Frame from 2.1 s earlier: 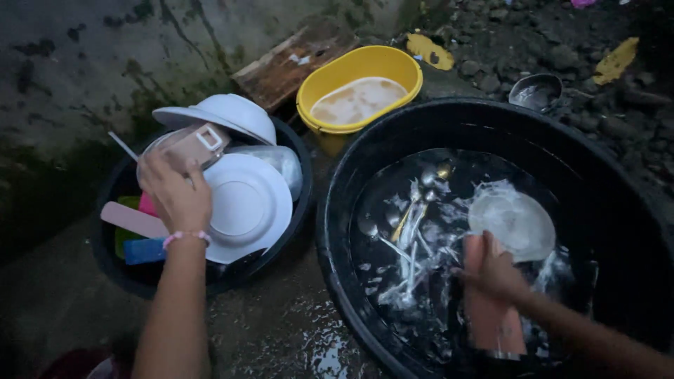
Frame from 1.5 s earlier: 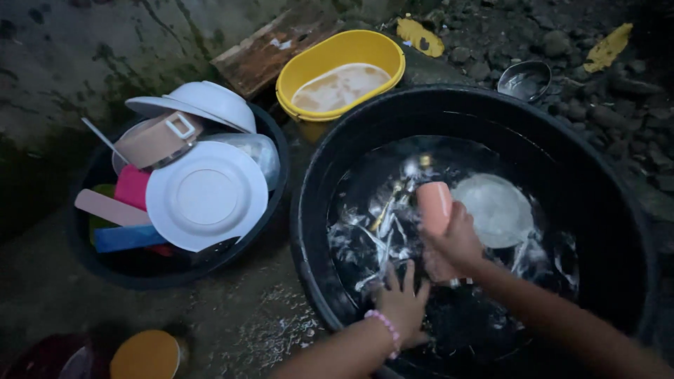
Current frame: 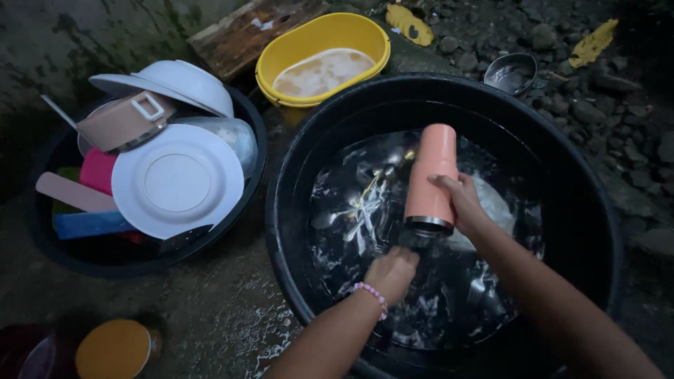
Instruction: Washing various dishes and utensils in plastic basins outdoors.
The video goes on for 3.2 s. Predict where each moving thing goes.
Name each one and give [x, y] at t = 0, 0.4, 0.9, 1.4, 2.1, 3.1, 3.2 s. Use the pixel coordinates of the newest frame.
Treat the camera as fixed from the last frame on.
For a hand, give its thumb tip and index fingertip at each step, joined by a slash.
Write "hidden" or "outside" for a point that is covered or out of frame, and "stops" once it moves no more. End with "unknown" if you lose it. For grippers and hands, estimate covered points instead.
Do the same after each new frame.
pink steel tumbler: [433, 179] [431, 142] [424, 178] [419, 193] stops
left hand: [404, 275]/[411, 262] [406, 273]/[413, 260] [417, 258]/[423, 231] [409, 261]/[407, 238] [406, 266]/[403, 246] [411, 263]/[415, 241] [410, 261]/[415, 242]
right hand: [433, 177]/[449, 173] [433, 158]/[455, 130] [422, 182]/[441, 170] [414, 195]/[435, 189] [409, 203]/[417, 201] [404, 214]/[436, 205] [404, 215]/[439, 205]

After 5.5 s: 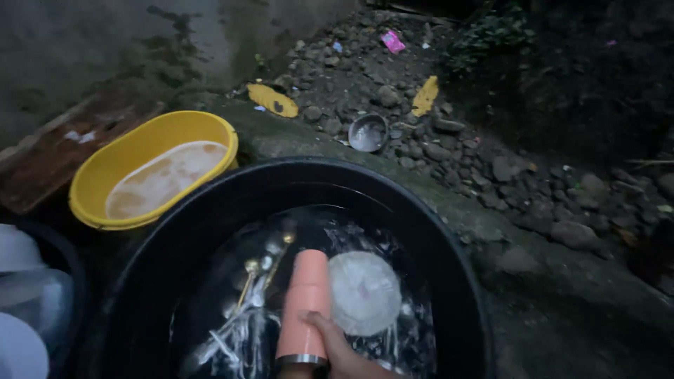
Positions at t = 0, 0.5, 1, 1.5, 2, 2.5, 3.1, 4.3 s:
pink steel tumbler: [305, 308] [302, 307] [313, 281] [303, 283] [312, 278] [296, 301] [336, 311] [353, 339]
right hand: [303, 314]/[302, 315] [303, 303]/[306, 313] [311, 300]/[325, 288] [319, 287]/[311, 298] [319, 310]/[337, 262] [294, 326]/[301, 250] [307, 298]/[324, 269] [281, 284]/[284, 274]

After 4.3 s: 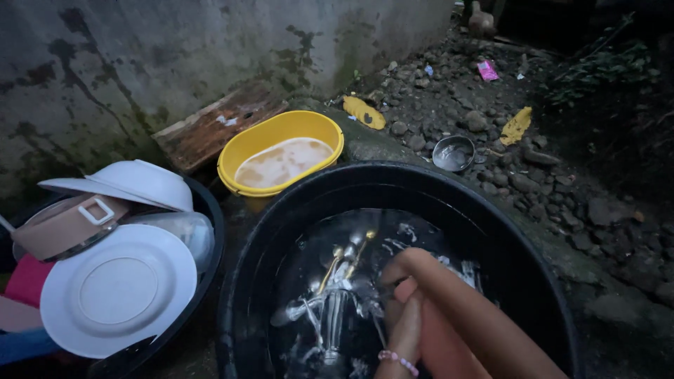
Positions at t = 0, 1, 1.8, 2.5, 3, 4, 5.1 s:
pink steel tumbler: [434, 332] [417, 346] [411, 354] [402, 347] [422, 279] [401, 259] [409, 241]
clear drinking glass: [332, 328] [332, 328] [332, 328] [332, 328] [332, 328] hidden [375, 311]
left hand: [422, 280]/[418, 283] [421, 302]/[368, 288] [427, 314]/[388, 306] [411, 298]/[387, 306] [443, 290]/[396, 246] [375, 291]/[372, 279] [377, 297]/[337, 292]
right hand: [373, 267]/[373, 260] [385, 293]/[385, 288] [383, 287]/[387, 296] [404, 267]/[396, 277] [413, 291]/[411, 275] [381, 294]/[394, 267] [401, 354]/[401, 319]

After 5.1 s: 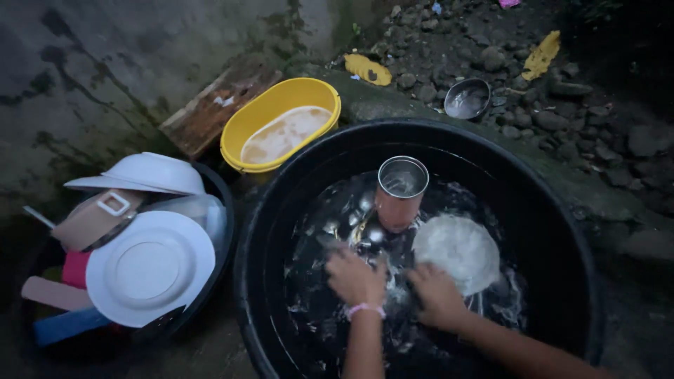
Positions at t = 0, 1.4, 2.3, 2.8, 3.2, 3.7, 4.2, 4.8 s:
clear drinking glass: [371, 268] [352, 263] [361, 247] [368, 272] [371, 274] [372, 275] [351, 237] [219, 235]
left hand: [382, 254]/[342, 253] [337, 235]/[328, 247] [363, 229]/[332, 228] [356, 253]/[330, 267] [359, 255]/[333, 266] [357, 253]/[334, 266] [352, 195]/[320, 195] [192, 191]/[205, 214]
right hand: [412, 306]/[410, 273] [390, 287]/[372, 279] [408, 262]/[390, 275] [416, 277]/[405, 289] [410, 286]/[402, 298] [410, 285]/[402, 295] [370, 295]/[363, 280] [301, 286]/[310, 249]

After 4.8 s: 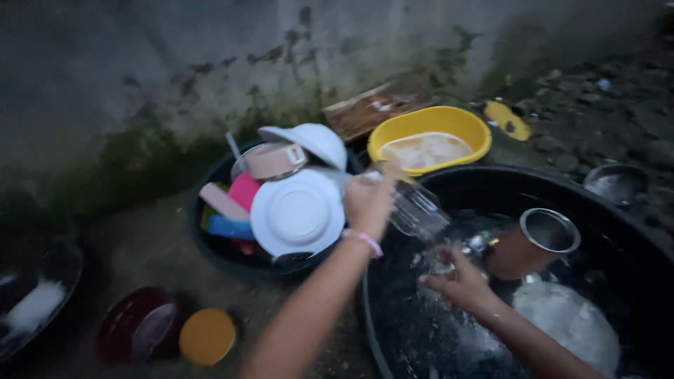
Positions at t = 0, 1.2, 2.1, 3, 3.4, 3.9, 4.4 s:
round translucent white lid: [563, 330] [563, 330] [563, 330] [554, 338] [535, 358] [461, 356] [475, 342]
clear drinking glass: [409, 204] [214, 234] hidden [256, 254] stops
left hand: [398, 164]/[388, 186] [235, 236]/[209, 221] [282, 225]/[270, 206] [411, 304]/[406, 297] [427, 309]/[417, 305] [447, 308]/[438, 323] [447, 290]/[437, 312]
right hand: [421, 280]/[434, 255] [262, 241]/[241, 220] [454, 286]/[450, 270] [547, 342]/[594, 330] [546, 349]/[554, 351] outside/[434, 345] [449, 348]/[455, 316]

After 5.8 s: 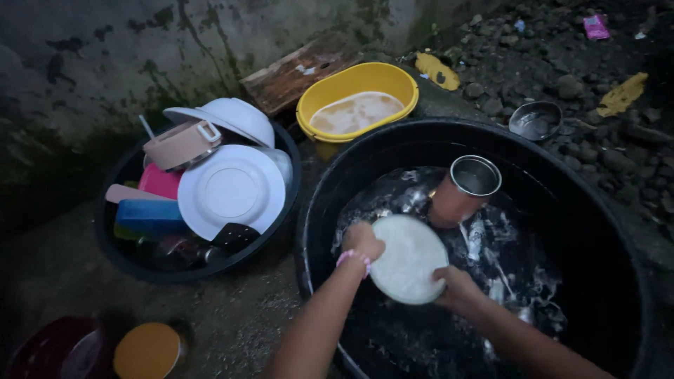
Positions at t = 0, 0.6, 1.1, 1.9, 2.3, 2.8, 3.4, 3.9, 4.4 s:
round translucent white lid: [408, 259] [353, 189] [129, 195] [116, 208] [117, 205] [111, 206] [117, 208] stops
left hand: [379, 243]/[373, 236] [343, 186]/[333, 171] [110, 163]/[102, 153] [115, 198]/[86, 186] [129, 222]/[95, 198] [102, 224]/[62, 219] [40, 273]/[25, 286] [109, 328]/[104, 328] [143, 304]/[145, 301]
right hand: [433, 274]/[432, 273] [363, 205]/[357, 198] [222, 238]/[215, 219] [216, 276]/[205, 257] [214, 276]/[212, 261] [213, 281]/[213, 263] [213, 281]/[206, 258] [241, 289]/[207, 259] [266, 271]/[230, 245]

